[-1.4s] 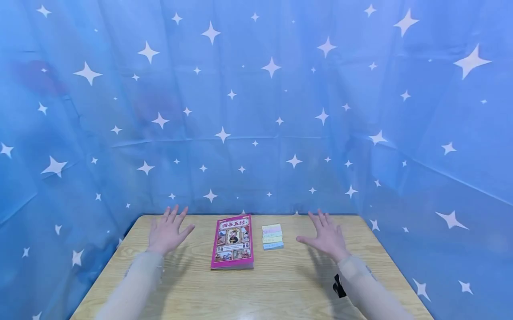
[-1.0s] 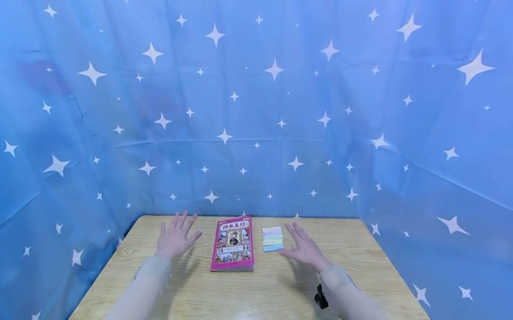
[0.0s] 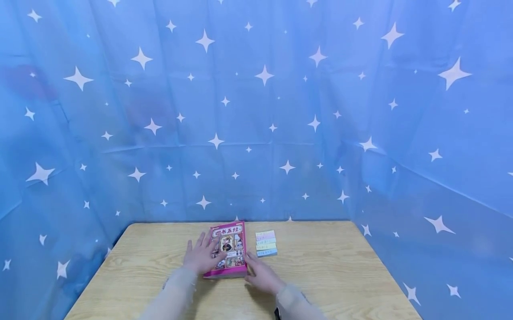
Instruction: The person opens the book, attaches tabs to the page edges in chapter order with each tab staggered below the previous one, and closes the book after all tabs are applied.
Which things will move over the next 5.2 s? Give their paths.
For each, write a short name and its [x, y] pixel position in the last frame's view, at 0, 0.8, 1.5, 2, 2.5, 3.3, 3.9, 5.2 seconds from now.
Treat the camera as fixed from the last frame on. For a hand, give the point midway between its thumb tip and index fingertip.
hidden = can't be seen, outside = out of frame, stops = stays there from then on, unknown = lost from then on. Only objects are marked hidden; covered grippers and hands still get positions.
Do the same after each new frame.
pink-covered book: [226, 250] [228, 250] [230, 251] [230, 252] [231, 250] [231, 256] [233, 261] [234, 260]
left hand: [228, 245] [235, 253] [238, 258] [239, 260] [239, 258] [240, 265] [241, 270] [241, 278]
right hand: [250, 267] [249, 273] [251, 276] [252, 279] [251, 278] [252, 280] [252, 281] [259, 268]

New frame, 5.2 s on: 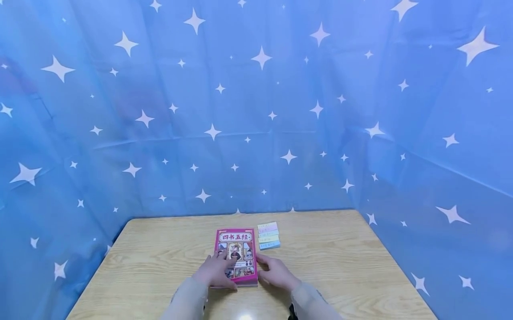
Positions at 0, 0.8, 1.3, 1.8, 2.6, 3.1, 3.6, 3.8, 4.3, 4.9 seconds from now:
left hand: [244, 274] [240, 274] [241, 275] [241, 274] [242, 276] [240, 277] [238, 275] [242, 274] [246, 267] [245, 262]

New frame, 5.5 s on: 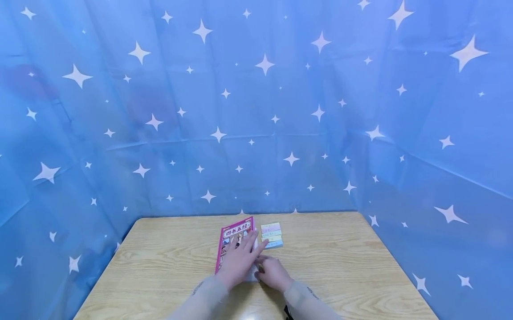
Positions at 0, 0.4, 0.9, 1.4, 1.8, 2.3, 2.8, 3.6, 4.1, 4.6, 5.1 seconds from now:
pink-covered book: [236, 251] [235, 250] [238, 252] [234, 252] [224, 252] [220, 253] stops
left hand: [265, 252] [261, 261] [237, 261] unknown
right hand: [260, 269] [261, 270] [260, 270] [260, 270] [260, 270] [260, 270] [260, 270] [259, 272] [233, 267] [226, 265] [221, 258]

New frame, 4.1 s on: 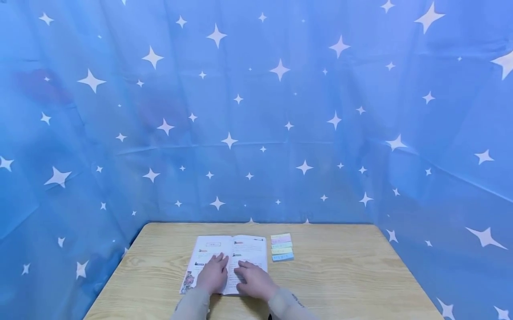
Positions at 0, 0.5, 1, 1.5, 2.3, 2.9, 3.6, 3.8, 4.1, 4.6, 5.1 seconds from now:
left hand: [232, 262] [218, 261] stops
right hand: [241, 279] [234, 277] [229, 269] [230, 259] [232, 248] [230, 261] [229, 275] [230, 275] [230, 275] [240, 282] [258, 288]

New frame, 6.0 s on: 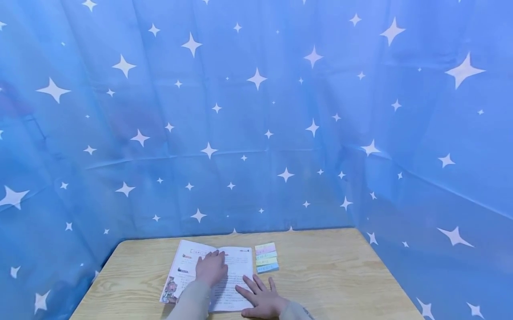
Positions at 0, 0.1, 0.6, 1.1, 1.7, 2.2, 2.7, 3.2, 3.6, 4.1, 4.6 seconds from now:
yellow sticky tab pad: [265, 245] [265, 245] [265, 245] [265, 245] [265, 245] [265, 245] [264, 244] [264, 244] [262, 241] [258, 238] [254, 241]
left hand: [231, 260] [236, 258] [250, 254] [261, 253] [261, 253] [260, 250] [260, 248] [260, 247] [257, 243] [254, 243] [251, 245]

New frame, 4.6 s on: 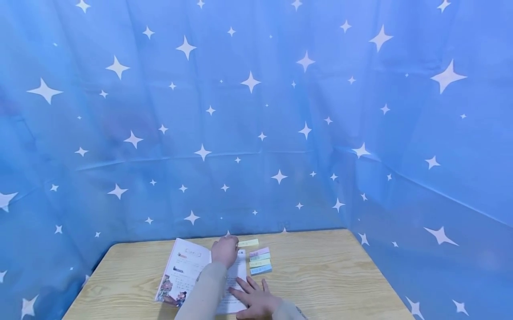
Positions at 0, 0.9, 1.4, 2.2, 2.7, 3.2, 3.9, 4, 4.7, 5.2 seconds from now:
yellow sticky tab pad: [248, 243] [243, 241] [244, 242] [243, 244] [242, 246] [242, 247] [241, 251] [244, 252] [263, 284] [264, 287]
single yellow sticky tab: hidden hidden hidden hidden [244, 243] [241, 242] [243, 237] [246, 236] [256, 243] [255, 246]
left hand: [244, 247] [241, 245] [240, 244] [241, 246] [241, 247] [240, 247] [238, 254] [241, 255] [260, 284] [260, 290]
right hand: [237, 300] [257, 268] [264, 242] [259, 241] [257, 242] [255, 242] [262, 237] [264, 236] [273, 243] [272, 246]

